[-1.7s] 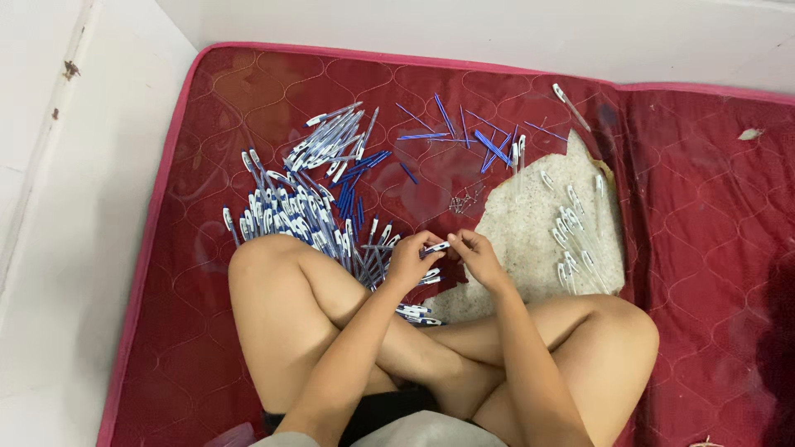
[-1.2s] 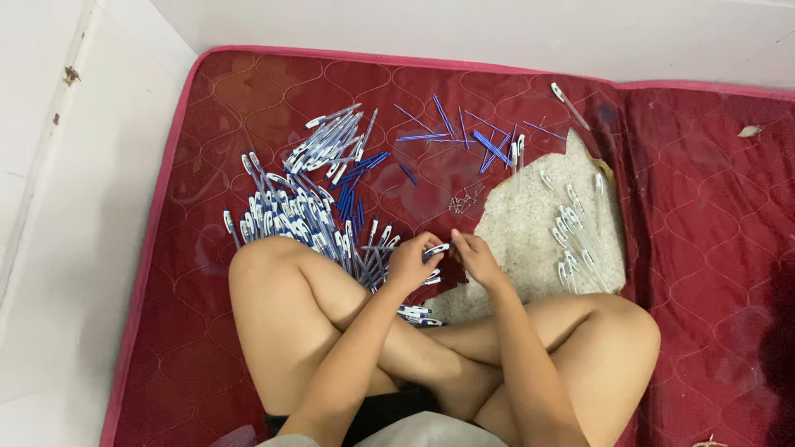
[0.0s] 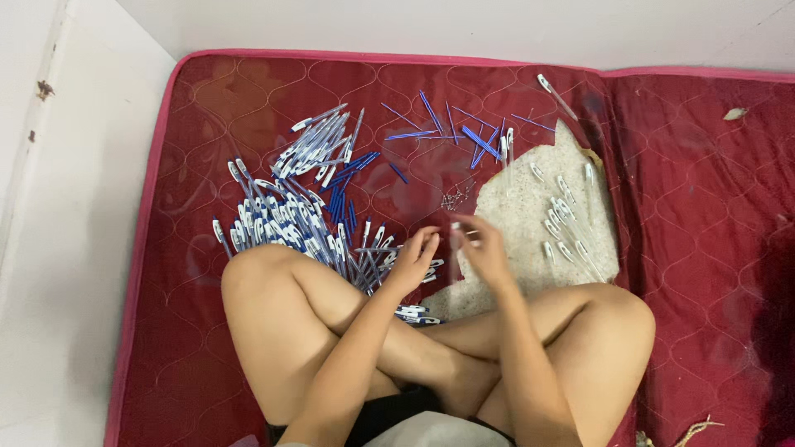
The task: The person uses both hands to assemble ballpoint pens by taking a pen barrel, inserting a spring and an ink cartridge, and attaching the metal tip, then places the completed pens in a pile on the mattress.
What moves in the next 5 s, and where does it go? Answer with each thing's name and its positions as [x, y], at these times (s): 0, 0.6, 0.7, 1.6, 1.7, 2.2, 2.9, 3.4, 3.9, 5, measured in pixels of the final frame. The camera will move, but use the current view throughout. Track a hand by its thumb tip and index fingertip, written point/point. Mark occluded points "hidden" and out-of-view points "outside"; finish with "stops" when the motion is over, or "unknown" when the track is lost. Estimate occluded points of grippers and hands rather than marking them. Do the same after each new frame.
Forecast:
clear pen barrel with white clip: [455, 243] [420, 236] [422, 238] [428, 244] [428, 243] [423, 243] [406, 235] [401, 232] [410, 237] [418, 245]
small metal spring: hidden [462, 211] [464, 212] [439, 229] [441, 228] hidden hidden hidden hidden hidden
thin blue ink refill: hidden hidden hidden hidden hidden hidden [479, 142] [479, 141] [501, 190] [455, 225]
left hand: [438, 233]/[438, 230] [425, 228]/[430, 228] [430, 230]/[431, 227] [440, 242]/[435, 233] [439, 243]/[436, 233] [438, 238]/[437, 233] [404, 218]/[410, 216] [403, 216]/[410, 214] [423, 225]/[422, 218] [434, 241]/[436, 232]
right hand: [458, 233]/[456, 216] [459, 211]/[464, 206] [459, 211]/[465, 207] [443, 227]/[441, 222] [442, 226]/[440, 221] [435, 231]/[433, 228] [416, 197]/[410, 191] [467, 163]/[481, 161] [515, 200]/[516, 199] [482, 215]/[482, 217]

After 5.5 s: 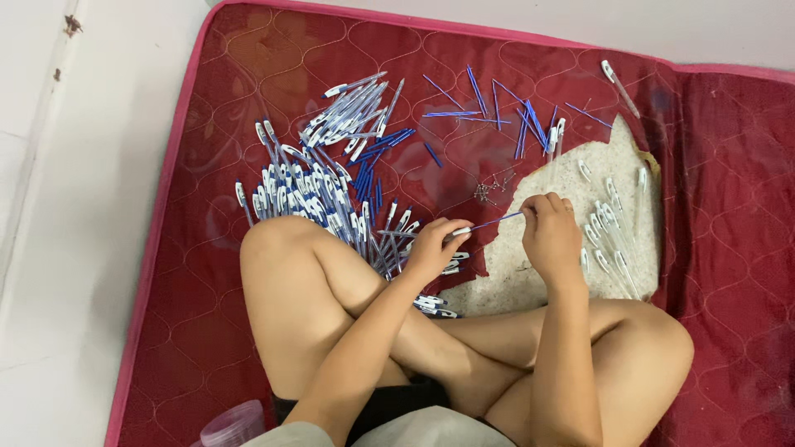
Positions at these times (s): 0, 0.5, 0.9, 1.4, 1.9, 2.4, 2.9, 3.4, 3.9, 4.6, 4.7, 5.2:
clear pen barrel with white clip: [451, 235] [452, 236] [454, 239] [415, 221] [437, 227] [450, 234] [457, 245] [457, 239] [454, 242] [456, 246] [457, 244] [453, 237]
thin blue ink refill: [497, 221] [500, 220] [486, 223] [422, 201] [456, 214] hidden hidden hidden hidden hidden hidden hidden
blue plastic pen plunger: [432, 154] [432, 154] [432, 154] [432, 155] [480, 210] [488, 212] [494, 223] [476, 231] hidden hidden hidden hidden
left hand: [467, 231]/[471, 223] [469, 234]/[471, 225] [471, 234]/[471, 224] [421, 204]/[424, 204] [452, 216]/[453, 214] [468, 229]/[465, 224] [471, 248]/[468, 230] [474, 245]/[471, 232] [469, 247]/[467, 239] [471, 251]/[471, 241] [471, 248]/[471, 239] [465, 241]/[464, 234]
right hand: [525, 212]/[526, 213] [531, 212]/[531, 213] [497, 214]/[499, 213] [427, 169]/[434, 156] [484, 203]/[476, 204] [482, 212]/[476, 213] [473, 225]/[490, 204] [478, 226]/[476, 222] [474, 229]/[475, 239] [476, 223]/[483, 255] [480, 221]/[482, 250] [477, 233]/[473, 231]

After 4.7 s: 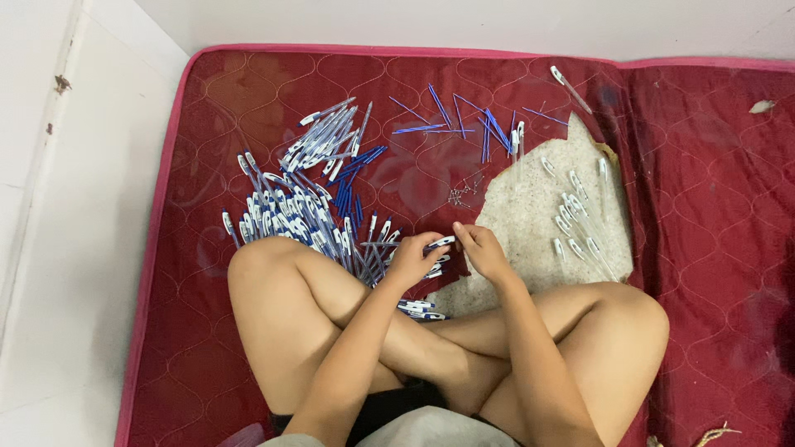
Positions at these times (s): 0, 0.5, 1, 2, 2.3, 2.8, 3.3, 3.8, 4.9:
clear pen barrel with white clip: [436, 245] [431, 238] [433, 244] [431, 246] [433, 246] [433, 264] [433, 264] hidden hidden
clear pen barrel with white clip: [563, 258] [563, 258] [563, 258] [563, 258] [563, 258] [548, 245] [512, 252] [421, 233] [426, 232]
left hand: [448, 246]/[447, 238] [442, 240]/[441, 234] [442, 246]/[443, 237] [444, 250]/[443, 239] [447, 251]/[444, 240] [443, 236]/[433, 242] [440, 236]/[435, 239] [426, 218]/[430, 225] [435, 227]/[437, 218]
right hand: [454, 221]/[460, 247] [451, 231]/[448, 230] [449, 232]/[450, 250] [445, 228]/[455, 254] [453, 223]/[459, 244] [554, 245]/[564, 246] [517, 253]/[526, 248] [423, 234]/[421, 220] [467, 200]/[467, 196]

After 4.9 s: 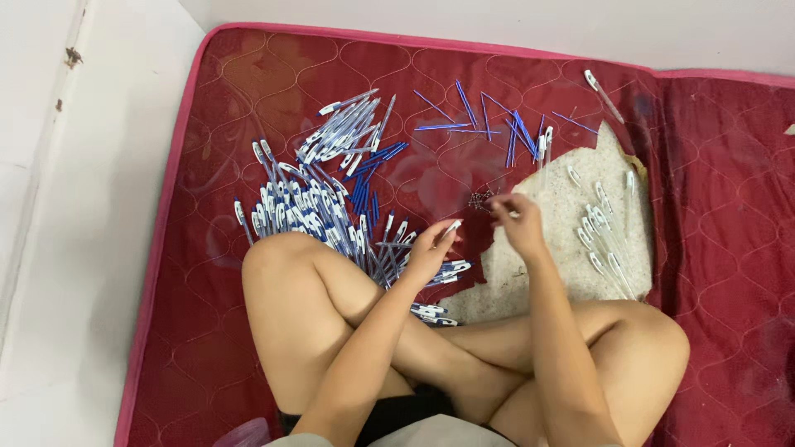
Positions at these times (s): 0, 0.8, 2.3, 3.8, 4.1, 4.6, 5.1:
small metal spring: [489, 202] [460, 219] hidden hidden hidden hidden hidden
thin blue ink refill: hidden hidden [480, 226] [443, 206] [445, 208] [449, 212] [455, 217]
left hand: [456, 229]/[459, 220] [457, 230]/[460, 221] [459, 237]/[468, 227] [444, 211]/[450, 207] [446, 219]/[453, 215] [442, 215]/[445, 212] [448, 224]/[455, 221]
right hand: [492, 204]/[491, 200] [460, 220]/[459, 214] [492, 229]/[491, 225] [373, 195]/[374, 188] [399, 166]/[401, 161] [384, 188]/[385, 184] [480, 181]/[477, 184]

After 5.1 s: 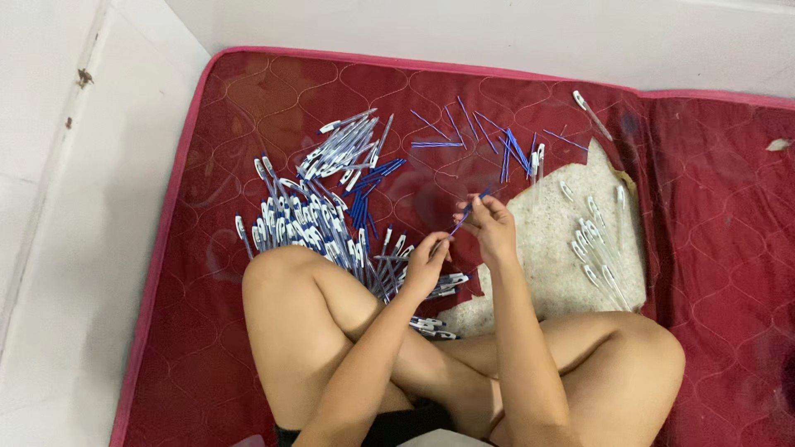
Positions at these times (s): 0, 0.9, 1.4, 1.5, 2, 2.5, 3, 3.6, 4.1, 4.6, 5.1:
clear pen barrel with white clip: [437, 247] [438, 248] [444, 250] [444, 253] [447, 257] [448, 261] stops
blue plastic pen plunger: [475, 204] [477, 206] [473, 224] [462, 240] hidden hidden hidden hidden hidden hidden hidden
left hand: [447, 238]/[453, 235] [445, 240]/[452, 238] [454, 246]/[458, 240] [458, 251]/[457, 242] [458, 257]/[458, 250] [459, 264]/[460, 254] [457, 263]/[455, 254] [461, 267]/[461, 257] [460, 269]/[461, 259] [459, 273]/[463, 263] [461, 266]/[459, 256]
right hand: [477, 196]/[475, 199] [477, 201]/[472, 198] [464, 226]/[467, 207] [462, 233]/[459, 220] [462, 248]/[460, 257] [461, 246]/[465, 279] [494, 238]/[493, 254] [471, 257]/[467, 256] [463, 255]/[466, 269] [461, 254]/[467, 282] [471, 259]/[467, 256]

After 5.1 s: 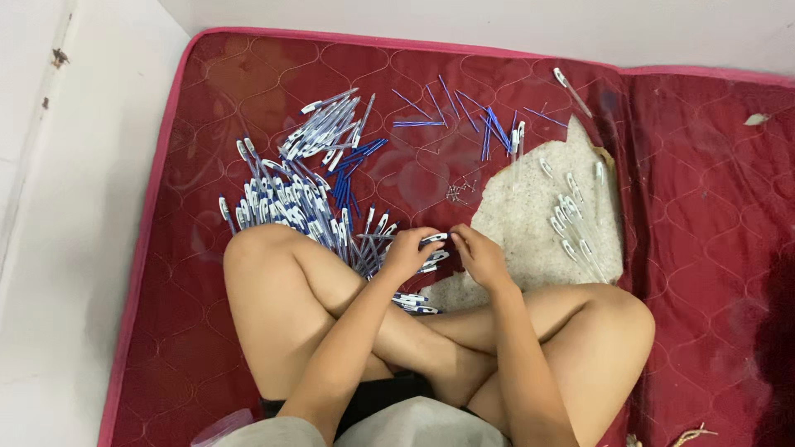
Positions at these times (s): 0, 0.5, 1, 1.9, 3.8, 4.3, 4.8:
clear pen barrel with white clip: [430, 240] [430, 244] [431, 246] [429, 259] hidden hidden hidden
clear pen barrel with white clip: [575, 257] [575, 257] [575, 257] hidden [540, 242] [469, 240] [430, 231]
right hand: [452, 233]/[449, 232] [447, 235]/[450, 250] [446, 232]/[451, 258] [535, 241]/[566, 231] [568, 232]/[566, 232] [444, 239]/[450, 233] [481, 216]/[491, 204]

